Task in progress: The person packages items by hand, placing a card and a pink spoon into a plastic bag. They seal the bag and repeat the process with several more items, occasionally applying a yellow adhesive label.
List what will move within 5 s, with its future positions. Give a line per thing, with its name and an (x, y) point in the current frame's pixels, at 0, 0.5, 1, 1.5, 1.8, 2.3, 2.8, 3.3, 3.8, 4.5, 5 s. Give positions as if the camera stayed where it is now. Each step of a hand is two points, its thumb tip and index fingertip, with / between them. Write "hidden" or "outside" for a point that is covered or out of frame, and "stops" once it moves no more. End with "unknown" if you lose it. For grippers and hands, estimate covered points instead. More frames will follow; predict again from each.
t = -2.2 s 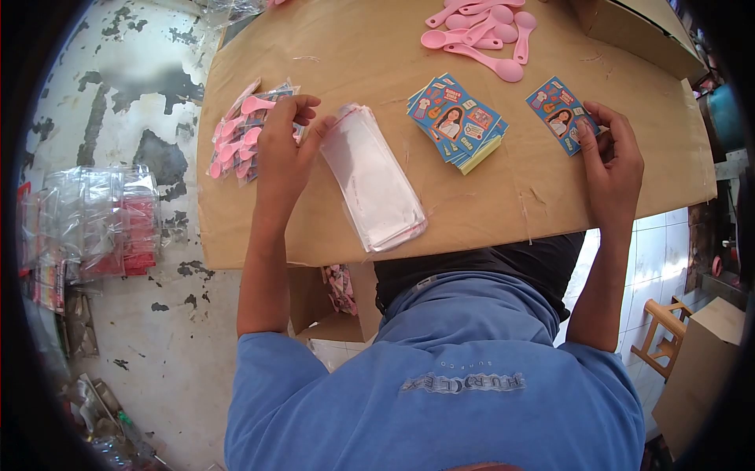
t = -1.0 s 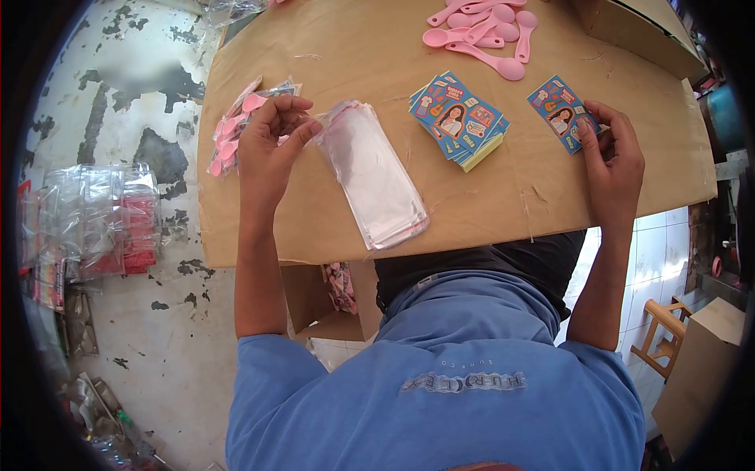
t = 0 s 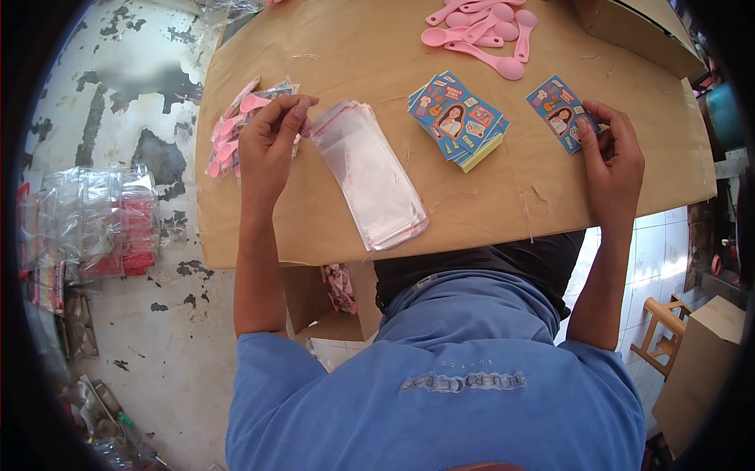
left hand: (302, 107)/(311, 99) (309, 113)/(309, 93) (321, 124)/(310, 87) (322, 126)/(312, 89) (308, 115)/(304, 90) (328, 121)/(326, 100) (333, 130)/(328, 91) (337, 140)/(336, 118) (335, 148)/(341, 128) (329, 143)/(313, 118) (312, 147)/(286, 109)
right hand: (587, 123)/(588, 107) (586, 123)/(587, 106) (585, 123)/(588, 107) (586, 123)/(587, 107) (586, 124)/(587, 108) (587, 124)/(587, 108) (586, 124)/(588, 110) (586, 124)/(587, 110) (585, 125)/(586, 111) (597, 125)/(603, 100) (614, 118)/(632, 90)

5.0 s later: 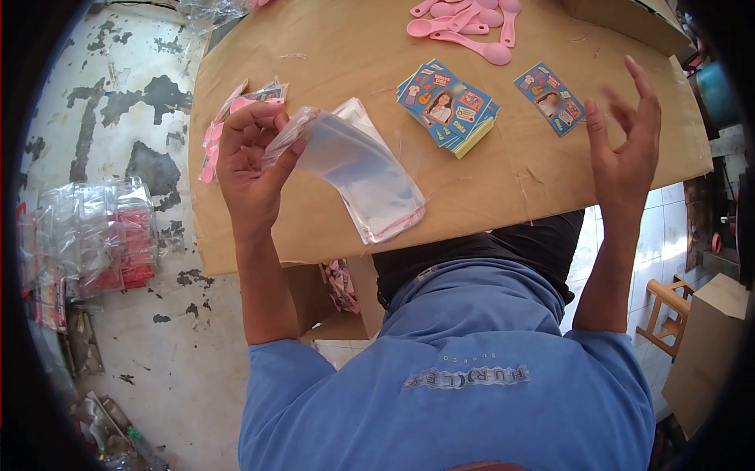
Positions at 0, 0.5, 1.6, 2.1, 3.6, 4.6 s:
bunch of clear plastic bags: (356, 165) (361, 167) (402, 145) (382, 131) (358, 124) (357, 148)
left hand: (303, 141)/(275, 105) (305, 148)/(273, 97) (304, 123)/(392, 93) (365, 95)/(400, 75) (266, 98)/(286, 67) (333, 166)/(343, 151)
right hand: (603, 94)/(619, 65) (416, 131)/(412, 64) (409, 144)/(394, 120) (407, 156)/(398, 121) (430, 152)/(421, 142) (445, 187)/(435, 169)

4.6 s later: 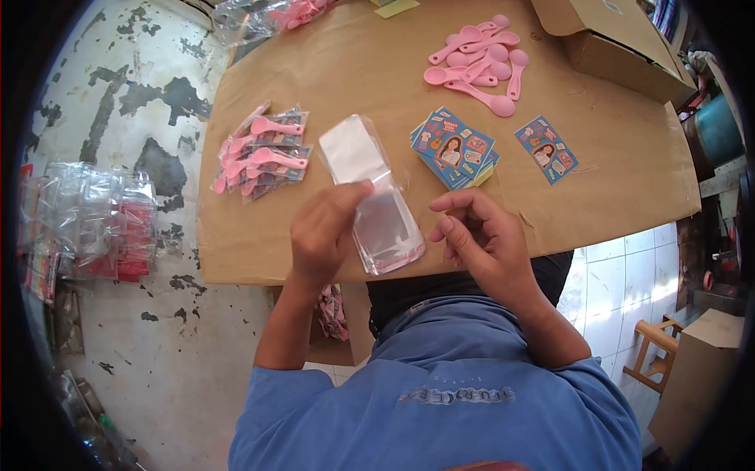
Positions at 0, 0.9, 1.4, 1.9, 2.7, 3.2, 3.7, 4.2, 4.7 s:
left hand: (346, 196)/(358, 184) (266, 327)/(337, 275) (270, 439)/(387, 448) (286, 450)/(408, 449) (320, 431)/(481, 421) (329, 461)/(499, 458) (450, 439)/(491, 389) (518, 366)/(514, 364) (306, 159)/(312, 165)
right hand: (444, 224)/(437, 208) (535, 175)/(522, 174) (531, 195)/(517, 196) (521, 236)/(513, 229) (560, 263)/(560, 262) (532, 215)/(543, 201) (524, 208)/(533, 192) (513, 244)/(516, 225) (546, 291)/(556, 275)

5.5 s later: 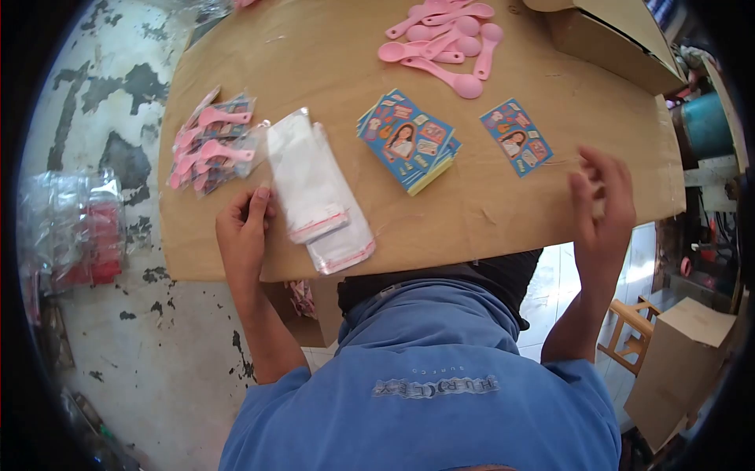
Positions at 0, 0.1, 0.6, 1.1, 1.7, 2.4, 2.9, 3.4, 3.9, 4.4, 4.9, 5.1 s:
blue illustrated card with yellow back: (517, 137) (517, 137) (550, 145) (570, 150) (417, 179) (419, 180) (473, 168) (439, 179) (469, 169) (445, 188) (425, 199) (427, 194)
single clear plastic bag: (257, 159) (241, 165) (239, 168) (247, 167) (306, 160) (353, 176) (348, 170) (359, 179) (379, 188) (377, 189) stops
left hand: (263, 187)/(272, 197) (249, 191)/(259, 200) (233, 180)/(236, 166) (245, 168)/(248, 150) (295, 163)/(305, 134) (358, 176)/(364, 141) (337, 170)/(351, 137) (328, 175)/(376, 135) (341, 180)/(392, 141) (356, 180)/(410, 149) (377, 185)/(423, 164) (382, 186)/(427, 171)
right hand: (585, 178)/(593, 157) (538, 156)/(557, 134) (557, 159)/(573, 138) (590, 153)/(601, 155) (433, 195)/(425, 182) (431, 201)/(425, 192) (468, 198)/(483, 179) (473, 216)/(453, 186) (491, 207)/(476, 174) (460, 217)/(448, 196) (445, 223)/(422, 206) (453, 218)/(431, 197)

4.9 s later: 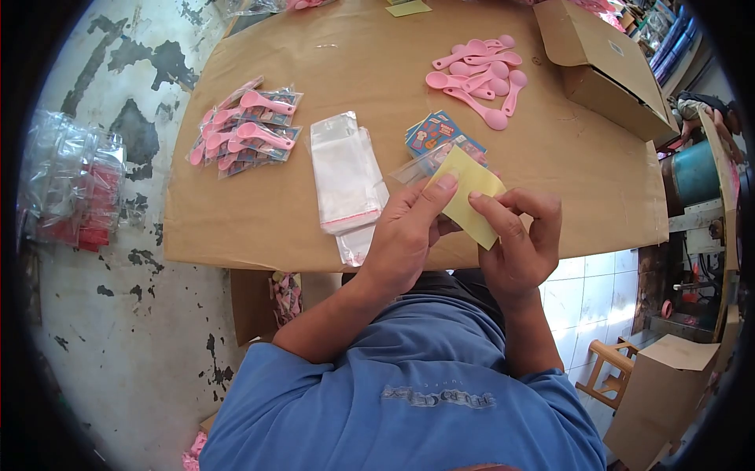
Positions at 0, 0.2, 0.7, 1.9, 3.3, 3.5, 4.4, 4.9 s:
blue illustrated card with yellow back: (470, 197) (472, 194) (456, 197) (467, 216) (461, 213) (452, 207) (312, 190) (256, 172)
single clear plastic bag: (434, 181) (431, 181) (430, 181) (448, 188) (464, 205) (463, 216) (340, 203) (285, 177)
pink plastic spoon: (514, 91) (514, 91) (514, 91) (514, 91) (514, 91) (514, 91) (514, 85) (528, 110)
left hand: (443, 175)/(472, 169) (445, 177)/(473, 175) (461, 188)/(483, 174) (418, 173)/(427, 130) (467, 199)/(463, 143) (440, 170)/(428, 104) (282, 160)/(305, 128) (209, 167)/(229, 130)
right hand: (485, 218)/(478, 194) (491, 215)/(486, 188) (482, 216)/(484, 186) (474, 224)/(459, 224) (481, 229)/(478, 219) (469, 216)/(470, 219) (503, 96)/(525, 99) (535, 143)/(530, 131)

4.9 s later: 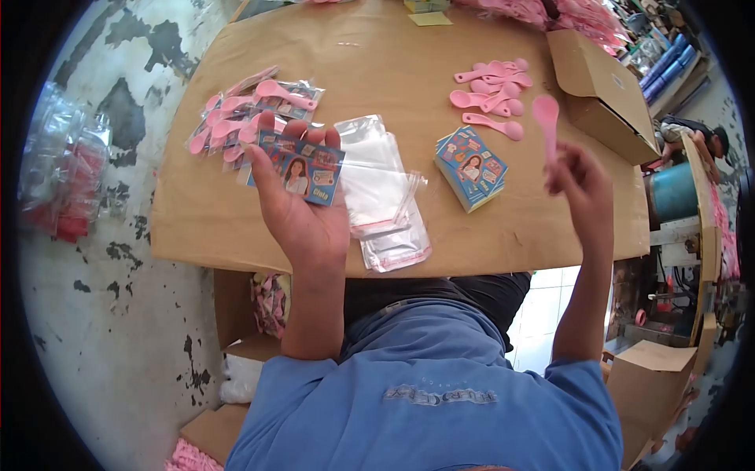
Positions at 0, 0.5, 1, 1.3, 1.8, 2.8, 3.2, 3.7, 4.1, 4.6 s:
blue illustrated card with yellow back: (297, 167) (373, 171) (457, 202) (439, 202) (412, 185) (476, 231) (478, 245) (488, 244) (472, 228) (485, 233)
single clear plastic bag: (330, 175) (404, 191) (469, 218) (451, 220) (436, 210) (480, 207) (488, 218) (493, 225) (475, 214) (487, 223)
pink plastic spoon: (549, 135) (453, 210) (490, 198) (466, 200) (431, 178) (498, 198) (498, 215) (502, 219) (483, 195) (505, 201)
left hand: (243, 154)/(266, 116) (330, 145)/(358, 107) (430, 159)/(456, 134) (412, 159)/(443, 140) (407, 141)/(437, 129) (486, 200)/(480, 170) (484, 219)/(473, 160) (493, 223)/(484, 176) (472, 197)/(472, 177) (461, 202)/(465, 192)
right hand: (554, 166)/(550, 154) (482, 244)/(470, 219) (482, 241)/(495, 222) (467, 249)/(481, 222) (509, 260)/(509, 241) (509, 202)/(524, 160) (505, 177)/(515, 158) (567, 154)/(570, 145) (525, 194)/(517, 182) (521, 199)/(514, 198)

